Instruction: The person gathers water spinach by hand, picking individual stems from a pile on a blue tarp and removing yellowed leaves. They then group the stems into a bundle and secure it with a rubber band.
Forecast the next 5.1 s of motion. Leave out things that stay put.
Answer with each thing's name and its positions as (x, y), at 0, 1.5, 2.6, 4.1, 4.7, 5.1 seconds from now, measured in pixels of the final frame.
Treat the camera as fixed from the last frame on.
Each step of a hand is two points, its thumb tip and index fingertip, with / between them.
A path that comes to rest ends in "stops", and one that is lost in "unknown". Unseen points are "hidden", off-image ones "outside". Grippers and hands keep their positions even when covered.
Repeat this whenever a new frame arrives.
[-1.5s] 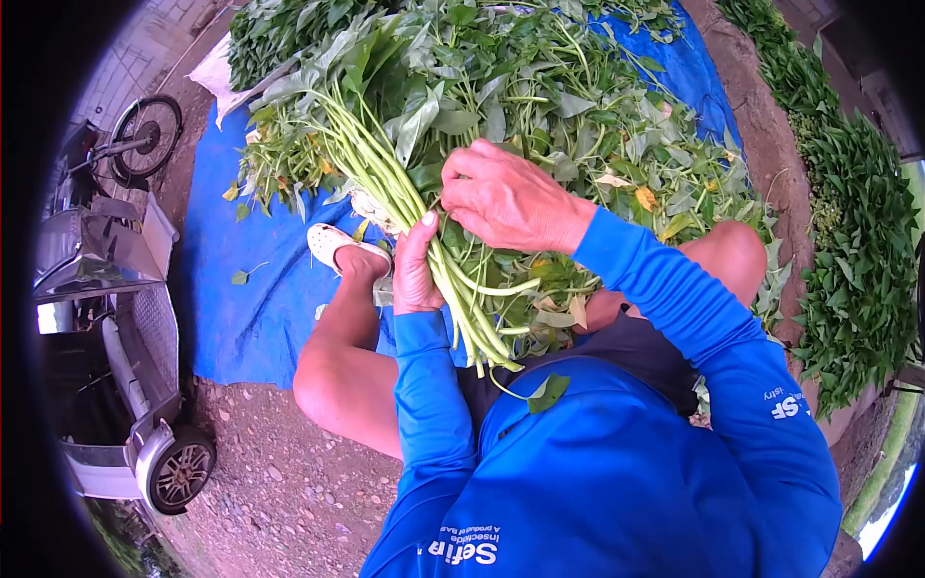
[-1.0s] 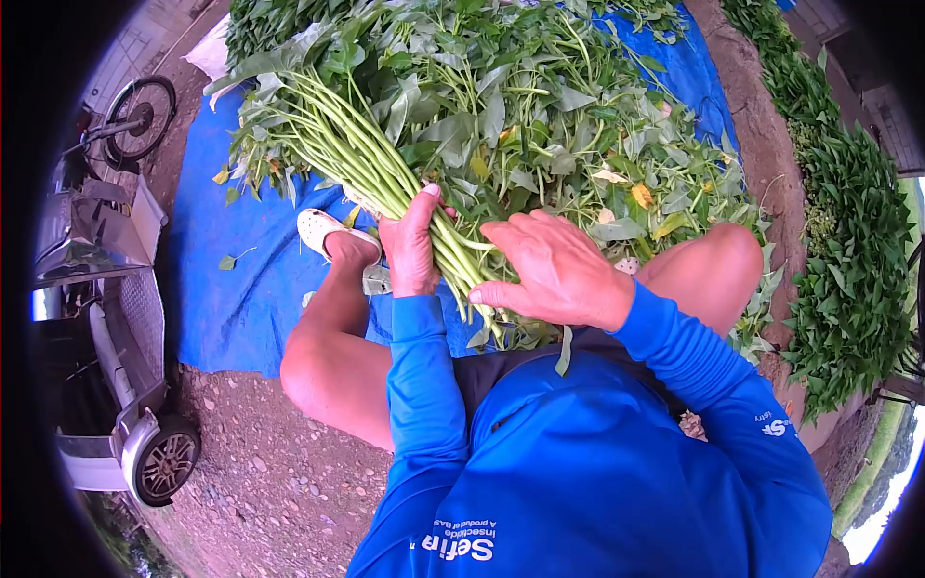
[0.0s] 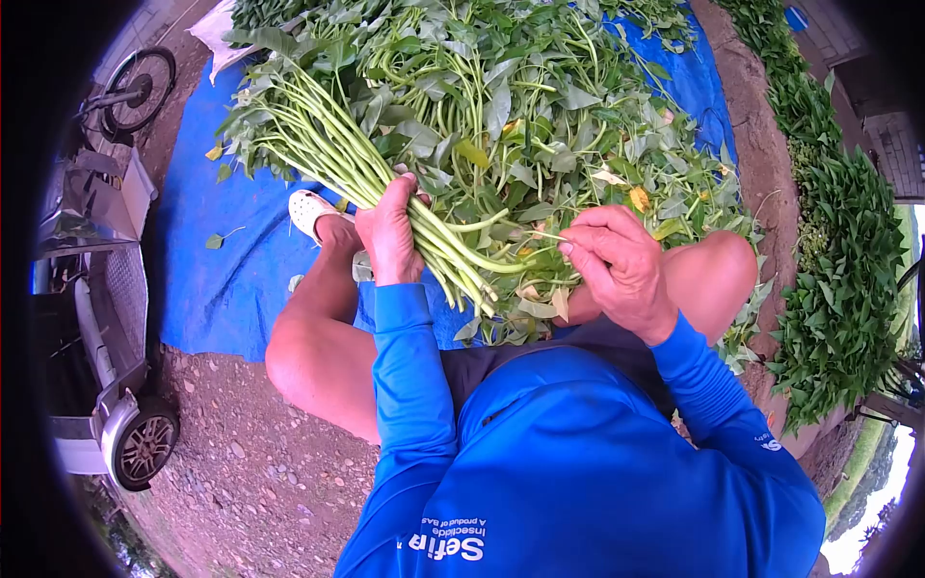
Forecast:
bundle of water spinach: (354, 166) (313, 165) (358, 150) (359, 172) (402, 161) (396, 173)
curved water spinach stem: hidden (482, 131) outside (541, 161) (552, 81) (483, 46)
left hand: (409, 178)/(404, 177) (368, 177)/(362, 180) (415, 183)/(413, 182) (407, 188)/(397, 176) (445, 192)/(438, 188) (444, 196)/(445, 194)
right hand: (568, 259)/(566, 239) (478, 195)/(484, 196) (738, 114)/(720, 101) (537, 242)/(542, 245) (578, 149)/(572, 138) (506, 127)/(506, 107)

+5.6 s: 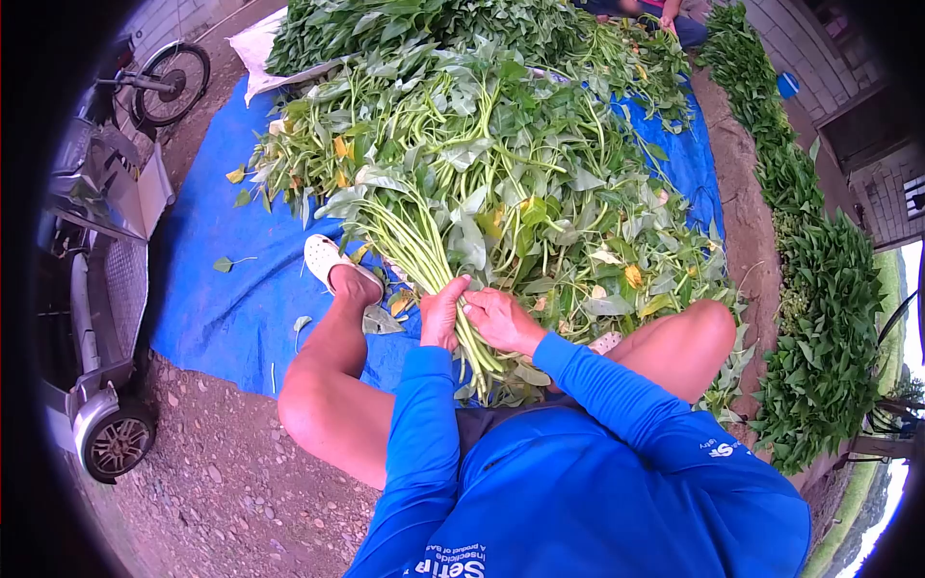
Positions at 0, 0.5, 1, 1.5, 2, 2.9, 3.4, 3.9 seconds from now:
bundle of water spinach: (419, 253) (394, 214) (407, 206) (418, 217) (416, 224) (424, 241) (426, 236) (419, 234)
leafy water spinach stem: (484, 123) (485, 107) (552, 56) (609, 109) (535, 119) (439, 218) (452, 213) (486, 219)
left hand: (461, 277)/(457, 275) (445, 254)/(431, 244) (456, 254)/(445, 241) (460, 257)/(456, 253) (466, 252)/(462, 251) (467, 263)/(467, 255) (470, 261)/(469, 251) (463, 257)/(461, 251)
right hand: (463, 311)/(461, 293) (489, 136)/(495, 134) (568, 59)/(559, 61) (619, 151)/(604, 133) (562, 181)/(561, 151) (455, 233)/(460, 238) (461, 232)/(464, 233) (495, 231)/(487, 234)

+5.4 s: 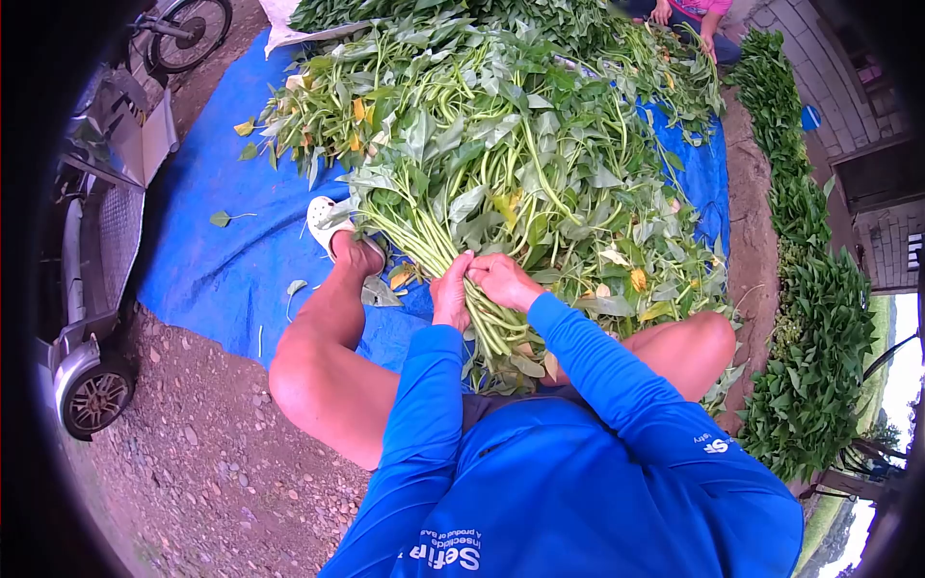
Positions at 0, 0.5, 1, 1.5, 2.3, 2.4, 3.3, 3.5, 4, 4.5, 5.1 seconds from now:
bundle of water spinach: (425, 238) (426, 229) (430, 232) (410, 211) (430, 186) (424, 170) (425, 161) (423, 164) (413, 169) (404, 176) (462, 180)
thick water spinach stem: (541, 173) (541, 173) (541, 173) (541, 173) (541, 173) (541, 173) (587, 129) (610, 127) (634, 136) (710, 129) (683, 122)
left hand: (468, 253)/(465, 254) (476, 257)/(464, 249) (478, 260)/(461, 250) (451, 234)/(449, 229) (474, 226)/(461, 215) (462, 210)/(451, 203) (467, 214)/(455, 198) (467, 222)/(455, 206) (459, 226)/(449, 210) (444, 220)/(431, 206) (508, 226)/(492, 208)
right hand: (473, 271)/(468, 266) (433, 197)/(437, 195) (451, 178)/(455, 182) (535, 184)/(532, 183) (523, 350)/(535, 360) (536, 376)/(545, 377) (605, 157)/(601, 156) (624, 166)/(619, 149) (646, 169)/(636, 162) (717, 198)/(706, 194) (668, 210)/(682, 188)

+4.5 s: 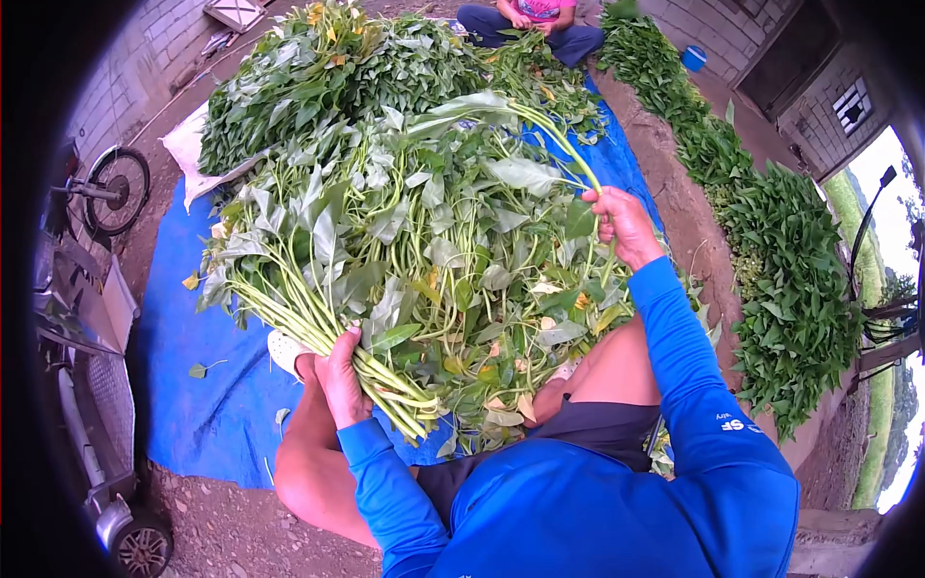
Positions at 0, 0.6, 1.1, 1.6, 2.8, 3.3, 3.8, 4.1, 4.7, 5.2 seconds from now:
bundle of water spinach: (311, 306) (360, 289) (363, 318) (356, 317) (337, 320) (195, 316) (201, 335) (206, 338) (218, 323) (221, 320)
thick water spinach stem: (556, 137) (518, 151) (384, 309) (373, 316) hidden hidden hidden hidden hidden hidden
broad green leaf with stalk: hidden hidden hidden (424, 326) (510, 332) hidden hidden hidden hidden hidden
left hand: (354, 331)/(343, 321) (411, 314)/(397, 301) (400, 330)/(411, 324) (407, 331)/(392, 322) (370, 321)/(368, 319) (237, 322)/(224, 314) (232, 348)/(219, 340) (234, 352)/(229, 342) (253, 345)/(247, 337) (253, 345)/(248, 335)
right hand: (595, 197)/(585, 198) (544, 236)/(550, 209) (429, 351)/(425, 343) (437, 356)/(436, 336) (547, 334)/(541, 332) (401, 258)/(429, 230) (387, 263)/(420, 209) (390, 250)/(434, 213) (362, 242)/(415, 210) (384, 252)/(426, 207)

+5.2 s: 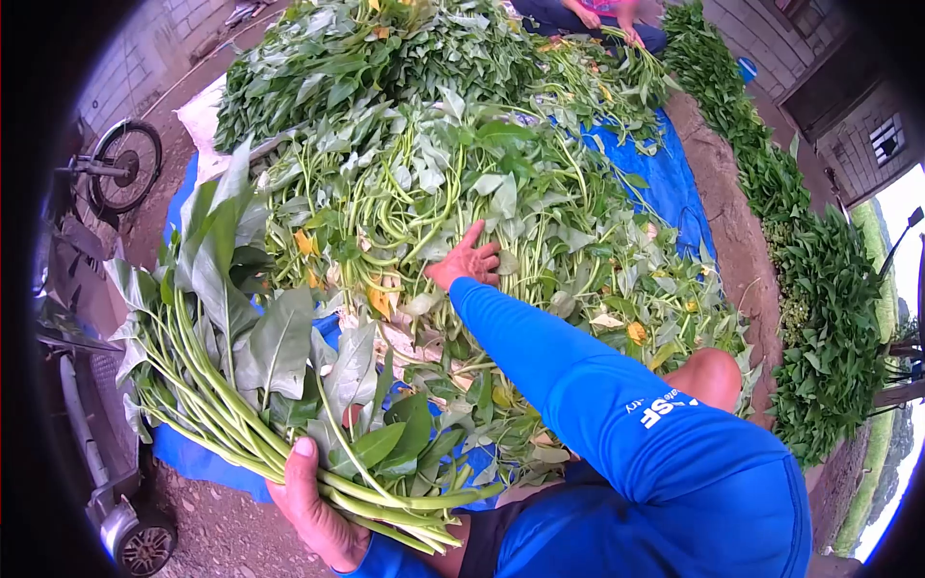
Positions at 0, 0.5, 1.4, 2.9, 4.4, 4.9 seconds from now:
bundle of water spinach: (243, 402) (257, 431) (268, 422) (299, 381) (407, 369) (417, 365)
tangled clump of water spinach: (488, 246) (509, 235) (610, 185) (522, 428) stops
long water spinach stem: hidden hidden hidden (580, 252) (437, 384) (447, 336)
left hand: (295, 445)/(281, 413) (311, 458)/(292, 422) (310, 451)/(294, 411) (358, 425)/(337, 392) (462, 396)/(438, 375) (468, 395)/(439, 372)
right hand: (434, 270)/(488, 221) (508, 257)/(541, 219) (661, 194)/(634, 201) (629, 297)/(619, 289) (495, 444)/(493, 423) (445, 345)/(451, 338)

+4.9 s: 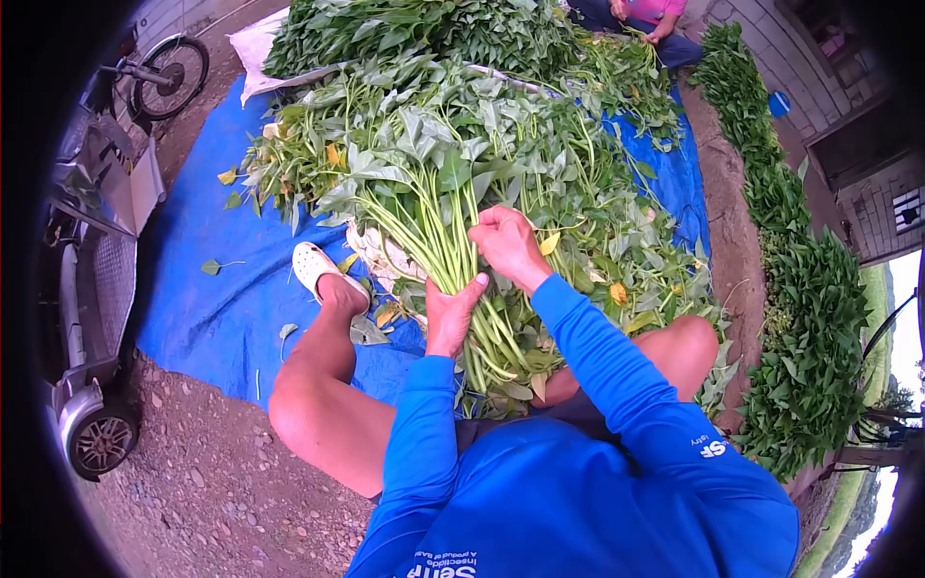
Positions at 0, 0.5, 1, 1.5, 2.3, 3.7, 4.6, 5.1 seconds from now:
bundle of water spinach: (441, 243) (442, 241) (442, 239) (435, 247) (415, 241) (381, 218) (392, 218) (460, 250)
long water spinach stem: (473, 224) (497, 225) (491, 216) (451, 243) hidden hidden hidden hidden
slender water spinach stem: hidden hidden hidden hidden (502, 184) (502, 184) (557, 120) (475, 236)
left hand: (481, 275)/(457, 257) (486, 275)/(461, 256) (491, 277)/(466, 257) (472, 280)/(458, 265) (445, 265)/(444, 259) (419, 246)/(400, 236) (435, 252)/(414, 237) (484, 272)/(491, 268)
right hand: (470, 228)/(474, 228) (491, 223)/(496, 219) (491, 204)/(490, 194) (517, 250)/(518, 251) (517, 317)/(514, 313) (537, 337)/(533, 334) (589, 177)/(591, 166) (520, 305)/(516, 280)

